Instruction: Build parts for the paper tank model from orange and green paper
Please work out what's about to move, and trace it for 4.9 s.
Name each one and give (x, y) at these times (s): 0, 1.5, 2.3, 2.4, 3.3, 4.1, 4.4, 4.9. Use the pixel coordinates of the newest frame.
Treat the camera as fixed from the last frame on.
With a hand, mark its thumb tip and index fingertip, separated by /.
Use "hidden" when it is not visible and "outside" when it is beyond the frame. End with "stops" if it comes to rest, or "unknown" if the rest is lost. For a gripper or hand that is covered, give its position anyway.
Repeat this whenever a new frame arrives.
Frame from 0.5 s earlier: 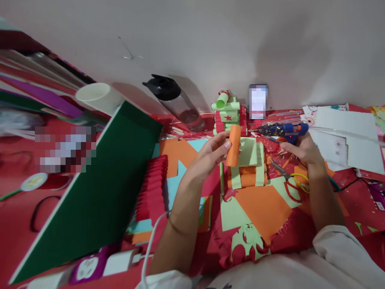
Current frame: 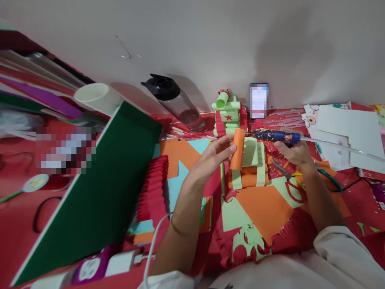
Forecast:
orange paper tube: (238, 149) (238, 148) (235, 143) (235, 144) (239, 148) (237, 145) (237, 144) (233, 143)
blue hot glue gun: (280, 137) (275, 139) (268, 151) (268, 150) (277, 136) (270, 148) (271, 144) (285, 147)
left hand: (240, 147)/(240, 139) (238, 145)/(240, 139) (236, 142)/(235, 135) (236, 142)/(236, 135) (240, 146)/(242, 137) (238, 142)/(238, 135) (237, 142)/(236, 134) (233, 140)/(231, 130)
right hand: (272, 140)/(280, 144) (267, 143)/(278, 147) (261, 158)/(274, 157) (261, 156)/(275, 156) (269, 139)/(285, 143) (264, 153)/(278, 153) (265, 149)/(274, 151) (277, 150)/(278, 149)

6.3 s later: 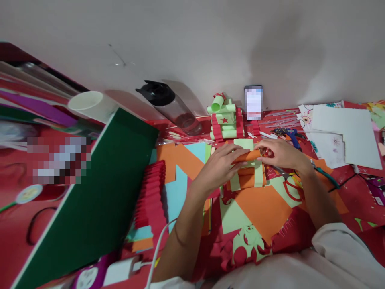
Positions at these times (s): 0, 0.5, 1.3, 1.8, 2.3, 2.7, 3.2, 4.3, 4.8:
left hand: (247, 161)/(251, 152) (230, 158)/(233, 152) (231, 160)/(232, 155) (230, 159)/(231, 155) (231, 160)/(232, 155) (231, 161)/(235, 156) (231, 159)/(236, 157) (234, 158)/(240, 155) (228, 162)/(223, 158)
right hand: (258, 158)/(254, 153) (257, 159)/(257, 153) (260, 156)/(257, 153) (259, 156)/(256, 153) (259, 156)/(255, 153) (259, 158)/(256, 155) (256, 159)/(252, 156) (255, 159)/(252, 157) (265, 151)/(261, 143)

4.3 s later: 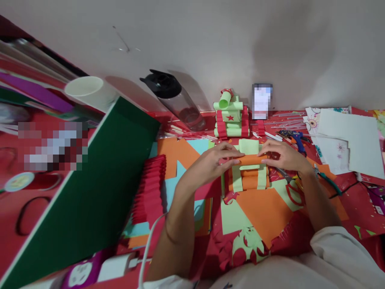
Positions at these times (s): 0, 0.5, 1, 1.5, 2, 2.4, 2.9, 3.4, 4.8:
orange paper tube: (250, 160) (250, 157) (250, 157) (256, 148) (252, 131) (255, 148) (249, 149) (245, 148) (248, 150)
orange and green paper tank body: (249, 171) (249, 171) (250, 169) (253, 158) (248, 146) (242, 158) (244, 156) stops
left hand: (240, 159)/(245, 156) (233, 162)/(227, 158) (246, 172)/(238, 168) (249, 169)/(239, 143) (236, 151)/(231, 130) (225, 151)/(227, 142) (228, 142)/(228, 135) (231, 147)/(230, 138) (223, 170)/(218, 172)
right hand: (261, 162)/(257, 159) (270, 153)/(267, 145) (254, 172)/(255, 150) (255, 163)/(256, 143) (265, 157)/(269, 124) (276, 142)/(275, 124) (264, 151)/(263, 133) (264, 161)/(258, 135) (277, 171)/(274, 163)

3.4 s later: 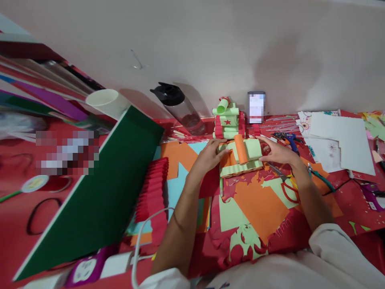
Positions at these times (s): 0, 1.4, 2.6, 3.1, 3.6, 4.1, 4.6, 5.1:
left hand: (228, 149)/(228, 141) (221, 170)/(216, 173) (251, 197)/(252, 194) (273, 192)/(276, 190) (272, 192)/(275, 192) (271, 192)/(275, 192) (269, 191)/(274, 193) (286, 203)/(298, 194)
right hand: (259, 160)/(254, 137) (272, 169)/(269, 163) (271, 173)/(269, 164) (295, 163)/(293, 158) (301, 166)/(298, 164) (304, 170)/(304, 169) (310, 169)/(308, 170) (312, 168)/(311, 168)

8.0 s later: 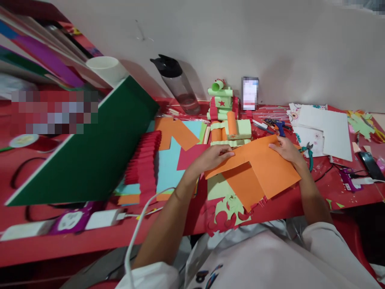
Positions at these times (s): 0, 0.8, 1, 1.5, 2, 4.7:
notched orange paper sheet: (265, 162) (238, 141) (228, 131) (232, 110) (182, 55) (242, 137)
red and yellow scissors: (276, 160) (276, 160) (276, 160) (273, 158) (275, 138) (287, 115)
left hand: (237, 153)/(230, 159) (226, 155)/(230, 146) (227, 147)/(229, 134) (232, 120)/(234, 107) (184, 94)/(179, 64) (237, 139)/(237, 144)
right hand: (268, 145)/(268, 143) (290, 139)/(290, 140) (282, 154)/(283, 155) (276, 166)/(274, 159) (277, 154)/(272, 139) (326, 130)/(279, 134)

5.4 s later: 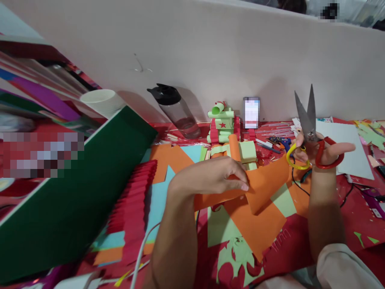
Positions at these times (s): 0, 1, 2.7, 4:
notched orange paper sheet: (253, 183) (223, 136) (235, 153) (239, 157)
red and yellow scissors: (312, 137) (274, 157) hidden (260, 160)
left hand: (249, 190)/(248, 194) (235, 142)/(232, 113) (247, 152)/(246, 124) (242, 157)/(250, 132)
right hand: (363, 139)/(291, 152) (282, 180)/(270, 161) unknown

